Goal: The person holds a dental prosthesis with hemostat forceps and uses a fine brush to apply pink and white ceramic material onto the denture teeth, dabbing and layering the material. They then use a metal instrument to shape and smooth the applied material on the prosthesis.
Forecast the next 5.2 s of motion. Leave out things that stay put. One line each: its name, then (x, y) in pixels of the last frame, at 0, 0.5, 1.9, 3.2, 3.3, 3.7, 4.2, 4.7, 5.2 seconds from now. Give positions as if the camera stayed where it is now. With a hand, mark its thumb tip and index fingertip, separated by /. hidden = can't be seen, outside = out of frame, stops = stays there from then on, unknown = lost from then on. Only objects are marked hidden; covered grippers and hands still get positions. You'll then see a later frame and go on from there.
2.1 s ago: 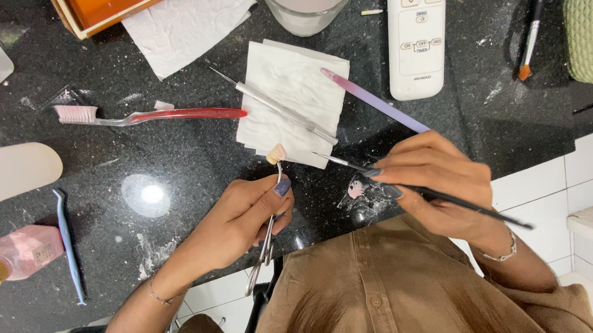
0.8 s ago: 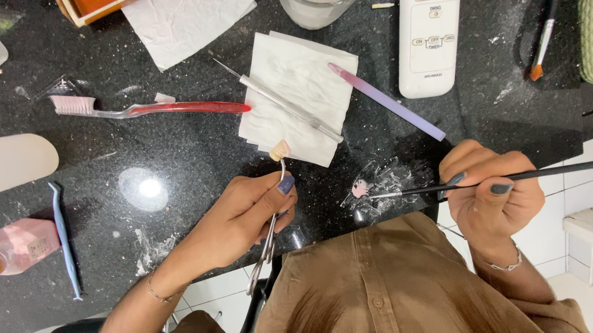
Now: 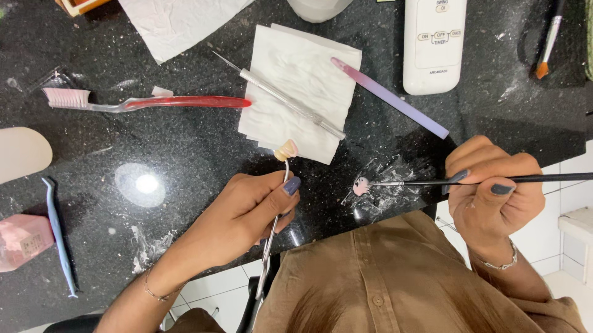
metal hemostat forceps: (275, 225) (277, 224) (294, 229) (292, 231) (293, 232) (293, 238) stops
small dental prosthesis: (286, 150) (289, 149) (313, 150) (312, 152) (312, 153) (311, 159) (315, 161) (317, 158) (319, 158)
fine black-handled brush: (482, 181) (480, 176) (437, 201) (457, 192) (473, 194) (483, 200) (481, 194) (460, 204) (445, 206)
left hand: (293, 182)/(276, 217) (295, 183)/(278, 215) (317, 184)/(299, 217) (315, 185)/(298, 219) (314, 187)/(297, 220) (317, 194)/(295, 226) (318, 196)/(298, 227) (320, 193)/(302, 225) (321, 193)/(302, 226)
right hand: (501, 187)/(474, 173) (501, 179)/(472, 172) (431, 202)/(439, 191) (477, 200)/(480, 189) (508, 215)/(499, 195) (528, 207)/(509, 193) (526, 194)/(501, 186) (481, 224)/(481, 199) (444, 218)/(455, 200)

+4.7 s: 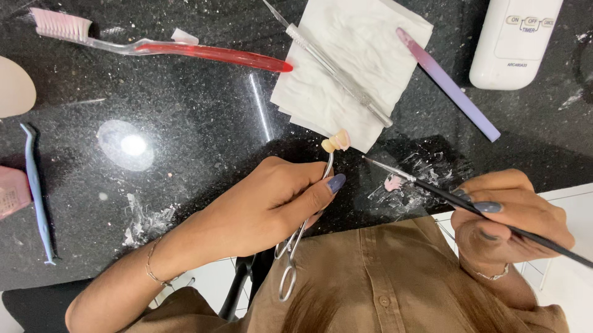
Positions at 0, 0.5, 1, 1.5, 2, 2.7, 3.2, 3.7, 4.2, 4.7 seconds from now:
fine black-handled brush: (473, 209) (457, 209) (456, 210) (457, 210) (456, 210) (452, 211) (452, 212) (453, 214) (500, 213) (504, 213)
left hand: (334, 180)/(309, 212) (337, 180)/(309, 212) (337, 178)/(311, 211) (337, 178)/(311, 211) (337, 177)/(310, 211) (340, 181)/(315, 210) (342, 182)/(318, 208) (344, 185)/(324, 207) (343, 186)/(319, 209) (338, 190)/(312, 218)
right hand: (493, 232)/(494, 207) (456, 222)/(468, 205) (447, 217)/(465, 206) (450, 218)/(466, 206) (449, 213)/(467, 206) (447, 218)/(466, 212) (442, 219)/(460, 209) (444, 219)/(464, 211) (527, 242)/(522, 220) (561, 230)/(528, 210)

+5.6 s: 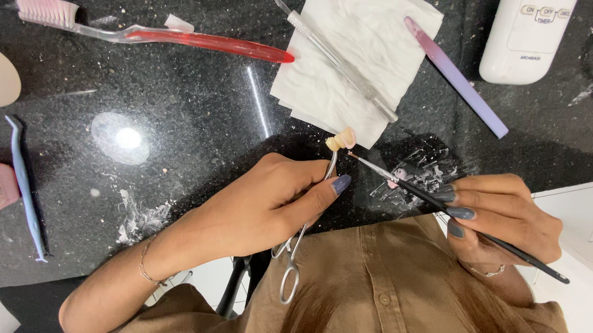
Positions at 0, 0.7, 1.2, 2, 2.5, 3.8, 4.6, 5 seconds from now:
fine black-handled brush: (454, 215) (458, 213) (454, 213) (448, 214) (449, 215) (441, 219) stops
right hand: (448, 216)/(468, 213) (450, 212)/(470, 208) (446, 218)/(464, 210) (440, 215)/(455, 209) (442, 212)/(458, 208) (433, 227)/(449, 218) (433, 224)/(453, 215) (431, 222)/(451, 211)

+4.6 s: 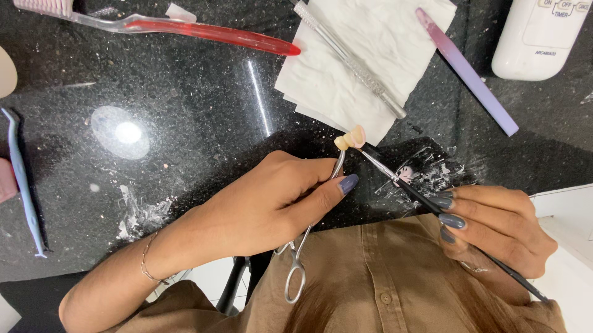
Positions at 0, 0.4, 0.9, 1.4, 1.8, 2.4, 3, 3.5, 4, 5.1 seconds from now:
fine black-handled brush: (448, 220) (447, 220) (447, 226) (452, 222) (450, 226) (450, 227) (475, 220) (462, 233) (458, 231) (467, 235)
left hand: (345, 182)/(321, 202) (345, 182)/(321, 201) (346, 183)/(320, 203) (346, 184)/(322, 203) (345, 185)/(321, 203) (344, 184)/(324, 203) (346, 189)/(329, 203) (344, 193)/(327, 206) stops
right hand: (436, 223)/(456, 214) (434, 221)/(454, 211) (437, 231)/(457, 221) (438, 227)/(462, 219) (438, 231)/(461, 223) (437, 232)/(461, 229) (497, 251)/(488, 224) (474, 259)/(467, 231) (469, 254)/(464, 228) (487, 271)/(483, 240)

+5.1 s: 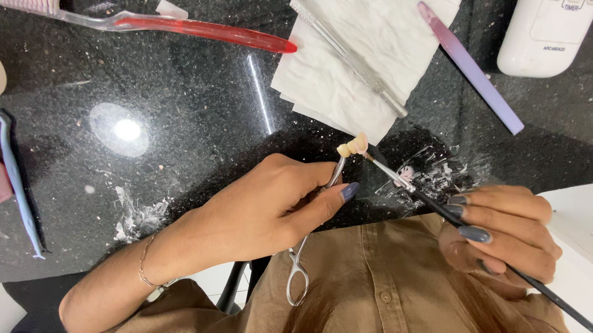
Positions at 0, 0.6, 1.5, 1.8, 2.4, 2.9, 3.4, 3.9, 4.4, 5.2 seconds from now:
metal hemostat forceps: (309, 231) (304, 228) (288, 184) (287, 177) (311, 167) (304, 163) (300, 74) (223, 90) (230, 84) (192, 71)
small dental prosthesis: (354, 145) (351, 140) (352, 102) (338, 81) (363, 86) (360, 85) (387, 34) (358, 136) (348, 95) (343, 77)
fine black-handled brush: (471, 235) (545, 192) (469, 116) (443, 90) (415, 36) stops
silver metal scalpel: (339, 48) (339, 48) (339, 48) (339, 48) (339, 48) (339, 48) (339, 48) (339, 48) (363, 35) (427, 27)
left hand: (344, 193)/(330, 205) (344, 178)/(317, 202) (331, 150)/(309, 181) (320, 127)/(297, 168) (349, 143)/(338, 172) (334, 123)/(346, 174) (316, 114)/(336, 66) (219, 101)/(283, 120) (223, 72)/(269, 101) (177, 73)/(228, 79)
right hand: (491, 270)/(486, 239) (555, 236)/(538, 212) unknown

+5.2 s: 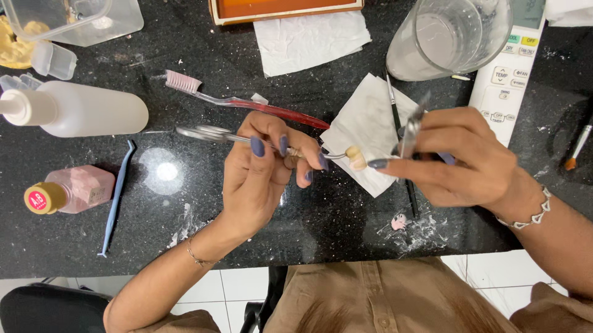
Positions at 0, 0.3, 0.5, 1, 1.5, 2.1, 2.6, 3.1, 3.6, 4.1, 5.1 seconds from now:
metal hemostat forceps: (262, 144) (254, 162) (253, 156) (263, 137) (266, 139) (268, 139) (270, 141) (272, 142) (274, 145) (271, 146) (258, 143)
small dental prosthesis: (356, 158) (347, 163) (344, 166) (336, 171) (331, 178) (330, 178) (331, 180) (330, 180) (330, 182) (330, 184) (327, 188)
silver metal scalpel: (410, 134) (496, 181) (439, 184) (426, 202) (442, 191) (435, 189) (434, 191) (430, 192) (430, 195) (430, 197) (427, 194)
left hand: (255, 145)/(281, 151) (245, 162)/(271, 167) (241, 155)/(269, 169) (252, 129)/(277, 152) (257, 133)/(280, 155) (261, 133)/(283, 155) (264, 136)/(284, 155) (269, 136)/(286, 157) (274, 140)/(288, 157) (267, 138)/(283, 159) (245, 128)/(269, 159)
right hand: (408, 159)/(392, 163) (413, 190)/(435, 203) (437, 227)/(434, 196) (410, 212)/(409, 195) (418, 216)/(417, 193) (410, 211)/(407, 190) (405, 215)/(403, 196) (400, 215)/(398, 195) (398, 219)/(399, 195) (400, 218)/(400, 198) (400, 214)/(403, 197)

